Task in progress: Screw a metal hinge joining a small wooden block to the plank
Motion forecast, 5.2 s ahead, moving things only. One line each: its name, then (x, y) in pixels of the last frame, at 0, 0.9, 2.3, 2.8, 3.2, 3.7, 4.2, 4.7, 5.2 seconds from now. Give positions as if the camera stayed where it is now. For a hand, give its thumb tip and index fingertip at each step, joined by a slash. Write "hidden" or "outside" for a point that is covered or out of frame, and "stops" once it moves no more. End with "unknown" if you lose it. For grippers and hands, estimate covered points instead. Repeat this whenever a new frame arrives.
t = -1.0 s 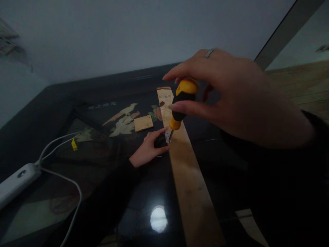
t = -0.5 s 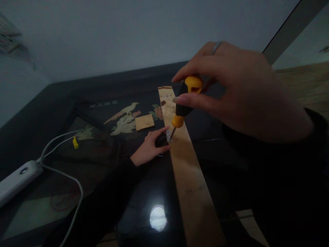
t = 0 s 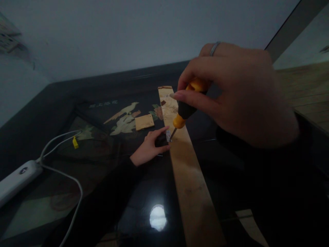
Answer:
yellow and black screwdriver: (182, 114) (182, 115) (179, 116) (183, 111) (196, 105) (201, 127) (203, 122) (202, 123) (199, 124)
left hand: (169, 146)/(167, 127) (169, 146)/(167, 127) (168, 142)/(167, 127) (169, 142)/(168, 128) (167, 139)/(163, 126) (160, 137)/(163, 130) (163, 138)/(164, 131) (163, 137)/(164, 132) (163, 135)/(165, 133)
right hand: (174, 94)/(180, 90) (190, 102)/(176, 91) (179, 112)/(165, 95) (181, 102)/(177, 82) (202, 86)/(211, 73) (216, 129)/(217, 126) (210, 130)/(218, 130) (205, 134)/(203, 132) (200, 137)/(194, 132)

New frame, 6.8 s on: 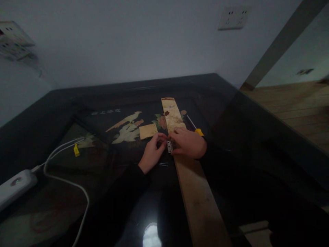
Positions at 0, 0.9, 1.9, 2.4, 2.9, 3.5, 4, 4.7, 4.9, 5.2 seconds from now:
small wooden block: (148, 130) (150, 131) (160, 146) (162, 149) (161, 152) stops
left hand: (167, 141)/(167, 138) (156, 133)/(151, 121) (166, 154)/(161, 136) (170, 159)/(167, 138) (166, 162)/(167, 140) (167, 162)/(169, 142) (167, 159)/(169, 142) (167, 144)/(168, 142) stops

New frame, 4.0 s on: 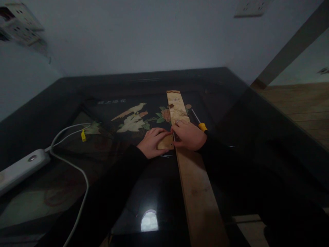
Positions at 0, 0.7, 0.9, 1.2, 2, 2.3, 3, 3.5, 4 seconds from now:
left hand: (169, 150)/(172, 134) (170, 136)/(171, 134) (170, 134)/(171, 134) (169, 134)/(170, 133) (169, 151)/(169, 133) (169, 150)/(167, 134) (170, 150)/(169, 131) (169, 150)/(170, 132) (167, 147)/(172, 132)
right hand: (172, 142)/(173, 133) (173, 144)/(173, 130) (173, 143)/(174, 131) (172, 143)/(173, 132) (173, 143)/(173, 133) (173, 143)/(173, 133) (173, 142)/(174, 132) (174, 140)/(174, 131) (168, 151)/(169, 154)

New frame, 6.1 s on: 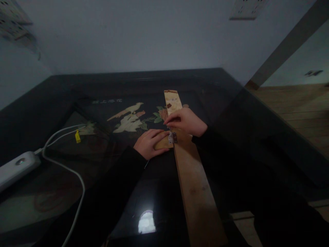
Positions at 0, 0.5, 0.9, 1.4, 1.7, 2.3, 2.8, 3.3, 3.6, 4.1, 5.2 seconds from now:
yellow and black screwdriver: (201, 125) (201, 125) (201, 125) (201, 125) (201, 125) (201, 125) (202, 128) (202, 128) (209, 105) (192, 93) (187, 102)
small metal screw: (165, 125) (168, 132) stops
right hand: (168, 124)/(164, 125) (169, 128)/(166, 130) (169, 130)/(167, 131) (169, 130)/(166, 131) (168, 131)/(167, 131) (167, 131)/(167, 131) (199, 133)/(198, 123) (204, 136)/(204, 123) (215, 116)/(219, 98) (197, 76)/(207, 66) (186, 92)/(192, 82)

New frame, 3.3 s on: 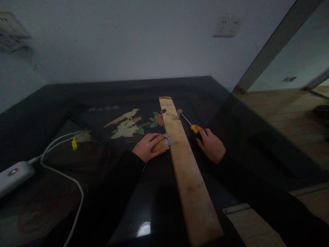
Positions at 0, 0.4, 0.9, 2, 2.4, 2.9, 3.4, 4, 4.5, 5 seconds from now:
yellow and black screwdriver: (195, 130) (198, 109) (182, 100) (178, 107) (162, 107) (160, 109) (164, 110) (164, 111) (163, 109) (161, 111)
right hand: (197, 137)/(196, 126) (204, 118)/(206, 102) (185, 87)/(193, 79) (177, 99)/(182, 91) (155, 105)/(150, 87) (157, 106)/(139, 89) (166, 98)/(145, 109) (162, 108)/(137, 95) (185, 82)/(149, 110) (155, 105)/(143, 107)

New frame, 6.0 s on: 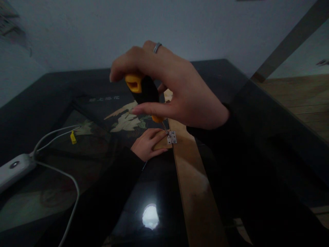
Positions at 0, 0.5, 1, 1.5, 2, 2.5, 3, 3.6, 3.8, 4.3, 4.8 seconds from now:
yellow and black screwdriver: (154, 107) (158, 106) (159, 103) (158, 106) (158, 105) (157, 105) (153, 107) (148, 111) (145, 114) (141, 116) (141, 114)
right hand: (129, 109)/(115, 82) (131, 102)/(129, 77) (139, 90)/(129, 68) (140, 96)/(126, 74) (147, 93)/(129, 74) (143, 99)/(130, 76) (141, 106)/(122, 80) (134, 110)/(106, 86) (138, 114)/(105, 94) (131, 117)/(104, 96) (130, 116)/(100, 91)

